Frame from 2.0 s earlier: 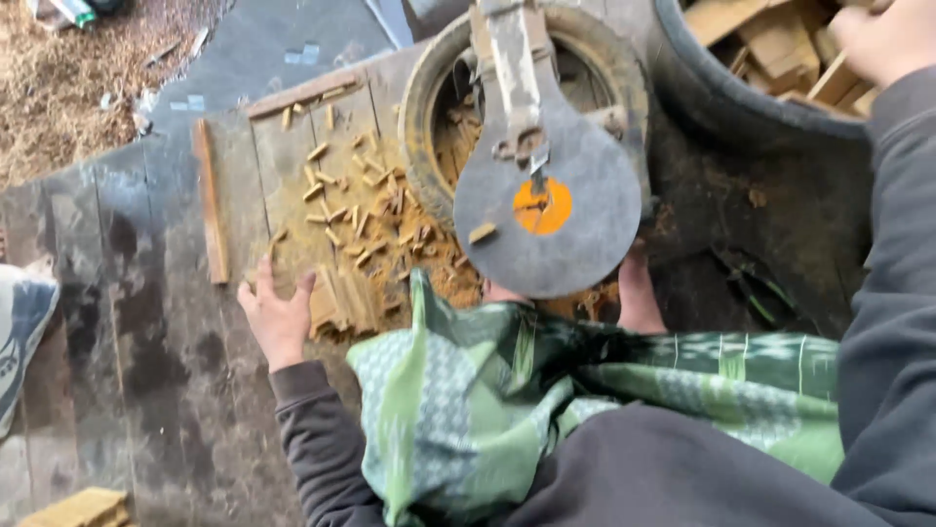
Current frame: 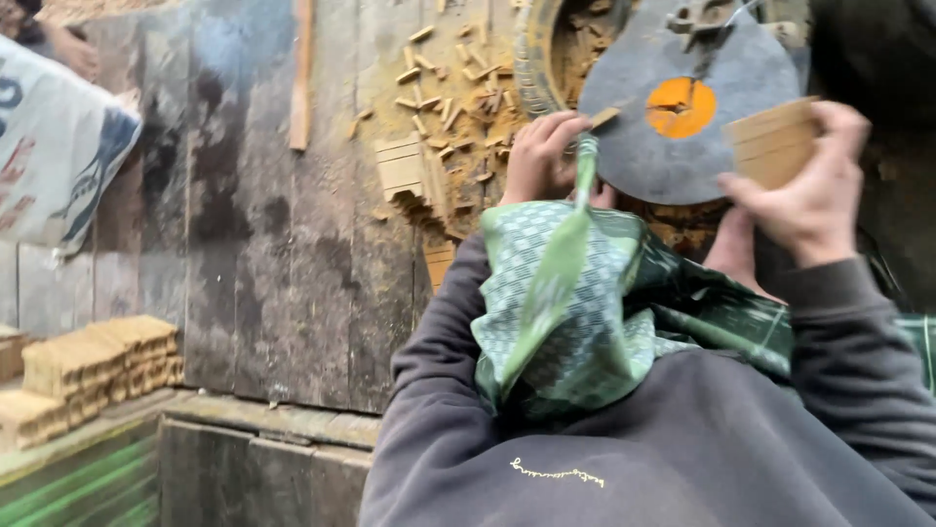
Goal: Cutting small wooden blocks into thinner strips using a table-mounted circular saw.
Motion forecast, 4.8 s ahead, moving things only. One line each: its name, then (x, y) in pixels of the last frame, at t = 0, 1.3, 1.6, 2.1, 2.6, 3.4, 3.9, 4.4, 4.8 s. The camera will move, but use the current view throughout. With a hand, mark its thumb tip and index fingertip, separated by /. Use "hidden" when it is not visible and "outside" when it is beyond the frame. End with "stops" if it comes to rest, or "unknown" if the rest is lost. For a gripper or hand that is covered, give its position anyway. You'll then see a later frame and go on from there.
brown grooved wooden block: (772, 143) (689, 143) (687, 141) (686, 140) (679, 139) (683, 136) (688, 133) (705, 125) (713, 118)
left hand: (588, 140)/(588, 125) (658, 157)/(674, 114) (656, 150)/(673, 113) (656, 147)/(669, 115) (647, 145)/(665, 111) (648, 143)/(665, 109) (649, 145)/(669, 112) (665, 157)/(686, 86) (682, 154)/(682, 89)
right hand: (732, 174)/(815, 107) (658, 169)/(698, 126) (659, 169)/(699, 125) (658, 167)/(697, 126) (654, 162)/(689, 129) (655, 159)/(691, 124) (667, 162)/(695, 121) (695, 157)/(700, 108) (693, 154)/(705, 100)

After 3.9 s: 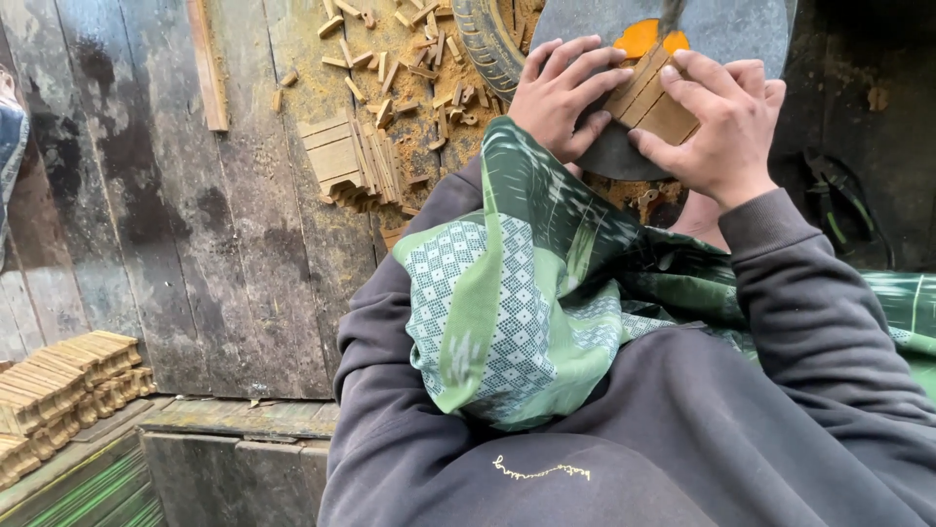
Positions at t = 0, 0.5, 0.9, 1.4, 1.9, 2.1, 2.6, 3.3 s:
brown grooved wooden block: (655, 97) (675, 84) (683, 75) (682, 69) (682, 66) (681, 64) (679, 58) (681, 50)
left hand: (610, 113)/(631, 72) (630, 124)/(651, 36) (649, 121)/(646, 38) (650, 116)/(644, 34) (653, 113)/(643, 28) (653, 111)/(643, 25) (652, 104)/(643, 20) (653, 95)/(637, 20)
right hand: (631, 134)/(663, 81) (664, 125)/(668, 63) (661, 123)/(674, 52) (663, 115)/(672, 45) (661, 108)/(675, 41) (661, 106)/(675, 39) (657, 103)/(676, 39) (659, 94)/(679, 28)

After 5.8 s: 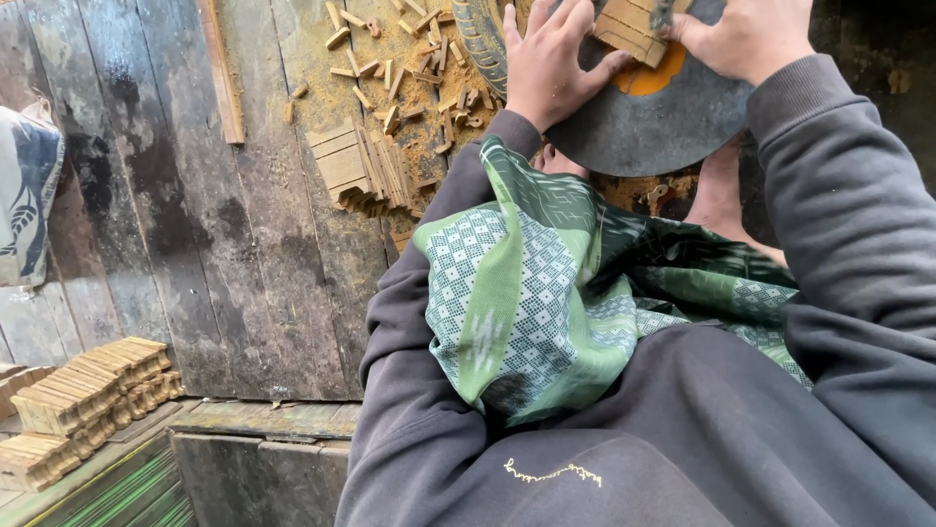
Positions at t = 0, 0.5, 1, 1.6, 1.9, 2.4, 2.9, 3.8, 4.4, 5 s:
brown grooved wooden block: (641, 22) (635, 18) outside (660, 108) (649, 103) (645, 99) (643, 90) (658, 74) (671, 54) (671, 47)
left hand: (628, 55)/(589, 30) (626, 49)/(591, 22) (516, 33)/(513, 2) (625, 114)/(633, 75) (614, 113)/(625, 75) (609, 108)/(622, 71) (611, 104)/(621, 63) (608, 94)/(619, 65) (637, 96)/(629, 36) (637, 90)/(625, 33)

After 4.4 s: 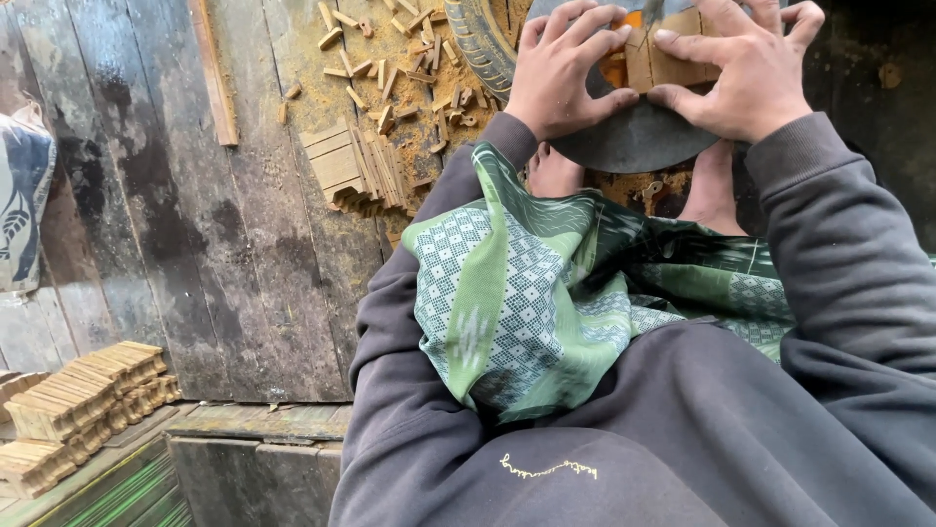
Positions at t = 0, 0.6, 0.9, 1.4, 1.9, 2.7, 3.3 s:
brown grooved wooden block: (670, 53) (670, 46) (669, 43) (668, 35) (667, 30) (659, 23) (633, 19)
left hand: (636, 95)/(628, 35) (636, 89)/(624, 32) (634, 83)/(623, 26) (635, 77)/(624, 22) (633, 72)/(623, 18) (625, 63)/(596, 44) (626, 56)/(619, 14)
right hand: (652, 94)/(660, 46) (654, 87)/(659, 41) (651, 84)/(661, 32) (649, 75)/(664, 26) (651, 74)/(664, 30) (658, 52)/(659, 33) (655, 34)/(665, 11)

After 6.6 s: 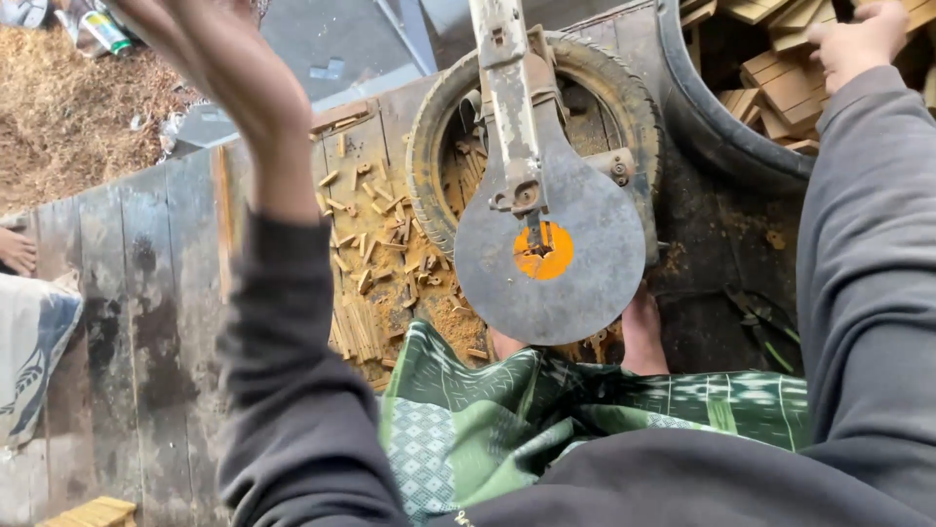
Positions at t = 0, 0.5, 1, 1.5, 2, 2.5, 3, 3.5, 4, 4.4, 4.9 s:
tan grooved wooden block: hidden (865, 51) (640, 298) (581, 296) (560, 302) (558, 297) (554, 294) (554, 290) (557, 292) (559, 288) (571, 280)
right hand: (814, 36)/(855, 13) (926, 65)/outside (681, 316)/(687, 292) (566, 333)/(590, 282) (547, 330)/(567, 291) (543, 326)/(564, 289) (540, 322)/(561, 287) (541, 317)/(561, 284) (545, 316)/(563, 282) (548, 316)/(565, 279) (574, 313)/(574, 271)

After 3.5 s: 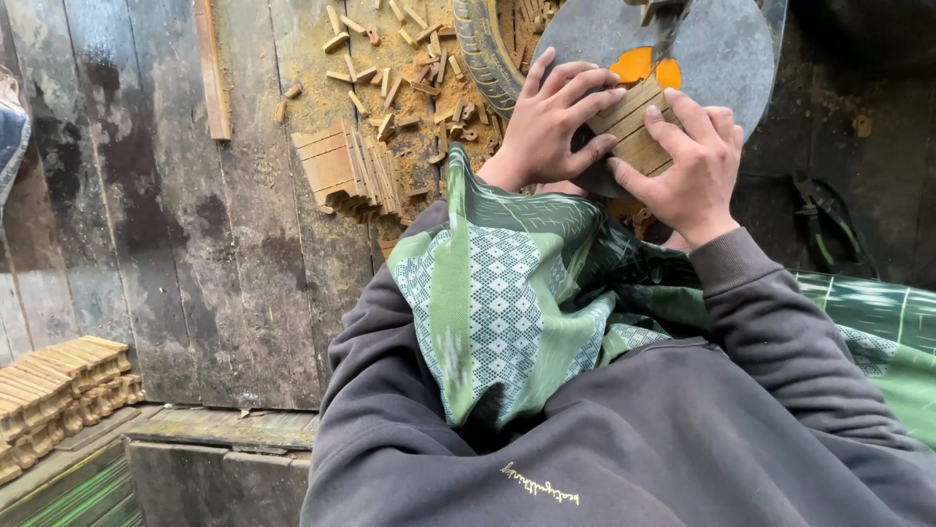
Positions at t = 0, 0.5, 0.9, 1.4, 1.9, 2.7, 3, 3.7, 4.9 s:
tan grooved wooden block: (639, 127) (643, 129) (645, 126) (659, 118) (678, 105) (678, 98) (677, 93) (676, 84) (676, 69)
left hand: (617, 139)/(623, 96) (620, 138)/(624, 94) (614, 143)/(626, 93) (612, 141)/(627, 101) (637, 147)/(643, 64) (642, 141)/(641, 59) (642, 137)/(641, 54) (644, 130)/(640, 47) (644, 117)/(636, 33)
right hand: (614, 161)/(647, 122) (617, 160)/(649, 119) (620, 161)/(652, 117) (648, 162)/(660, 111) (651, 151)/(667, 94) (652, 138)/(667, 82) (652, 134)/(666, 78) (652, 126)/(667, 75) (654, 109)/(671, 62)

